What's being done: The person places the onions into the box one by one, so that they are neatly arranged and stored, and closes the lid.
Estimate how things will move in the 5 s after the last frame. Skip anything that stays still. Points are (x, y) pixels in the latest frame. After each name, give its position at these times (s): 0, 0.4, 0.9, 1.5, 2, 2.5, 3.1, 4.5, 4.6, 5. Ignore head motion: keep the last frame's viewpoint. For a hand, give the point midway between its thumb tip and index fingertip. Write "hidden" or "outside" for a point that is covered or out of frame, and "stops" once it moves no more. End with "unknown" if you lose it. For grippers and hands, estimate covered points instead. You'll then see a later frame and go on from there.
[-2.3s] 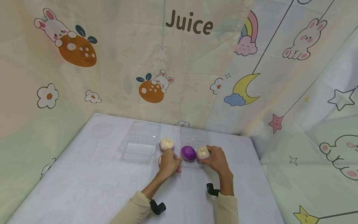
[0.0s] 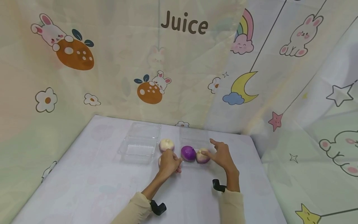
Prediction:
right hand: (208, 146) (213, 138) (213, 136) (213, 136) (215, 133) (216, 130) (220, 133) (214, 147) stops

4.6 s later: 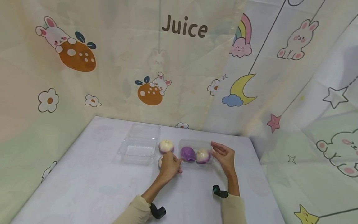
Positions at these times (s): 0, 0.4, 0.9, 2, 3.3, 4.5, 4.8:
right hand: (213, 148) (213, 150) (213, 150) (215, 165) (213, 167) (215, 167) (216, 165)

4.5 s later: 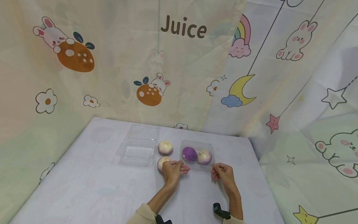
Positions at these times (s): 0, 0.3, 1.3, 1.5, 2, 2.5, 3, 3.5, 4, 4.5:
white and purple onion: (205, 157) (205, 156) (203, 147) (203, 146) stops
clear plastic hinged box: (197, 155) (198, 154) (196, 146) stops
purple onion: (190, 154) (191, 154) (190, 145) (189, 143) stops
left hand: (184, 162) (185, 162) (168, 147) (158, 143) (132, 136) (116, 143) (119, 148) (119, 150) stops
right hand: (214, 168) (215, 166) (212, 156) (212, 155) (211, 153) (217, 152) (218, 150) (215, 149) (209, 150) (200, 150)

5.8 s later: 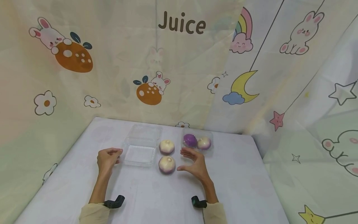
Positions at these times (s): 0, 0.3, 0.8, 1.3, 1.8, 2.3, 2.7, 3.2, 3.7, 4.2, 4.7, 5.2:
white and purple onion: (167, 164) (167, 164) (167, 164) (167, 164) (167, 164) (167, 164) (166, 164) (165, 162) (165, 161) (164, 160) (163, 159) (161, 159)
right hand: (181, 159) (177, 161) (173, 162) (170, 163) (169, 165) (169, 165) (169, 165) (168, 162) (168, 162) (166, 161) (165, 160) (163, 159)

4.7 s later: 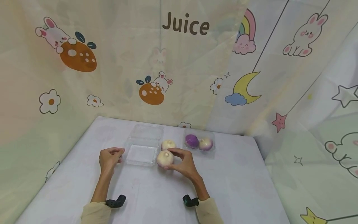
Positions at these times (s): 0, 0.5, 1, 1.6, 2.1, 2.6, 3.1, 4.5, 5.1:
white and purple onion: (165, 159) (163, 158) (162, 158) (159, 157) (157, 156) (154, 153) (154, 152) (153, 151) (151, 151)
right hand: (167, 160) (165, 159) (164, 158) (161, 157) (159, 156) (156, 154) (155, 152) (154, 151) (152, 151)

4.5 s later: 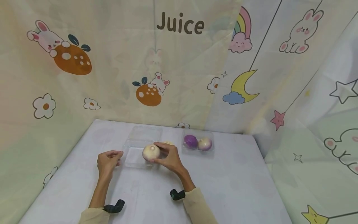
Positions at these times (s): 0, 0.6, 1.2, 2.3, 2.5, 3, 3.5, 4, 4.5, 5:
white and purple onion: (151, 153) (149, 153) (145, 153) (135, 150) (135, 150) (134, 153) (132, 154) stops
right hand: (152, 153) (150, 153) (147, 153) (136, 150) (135, 150) (134, 152) (132, 153) (132, 154) (133, 154) (136, 151)

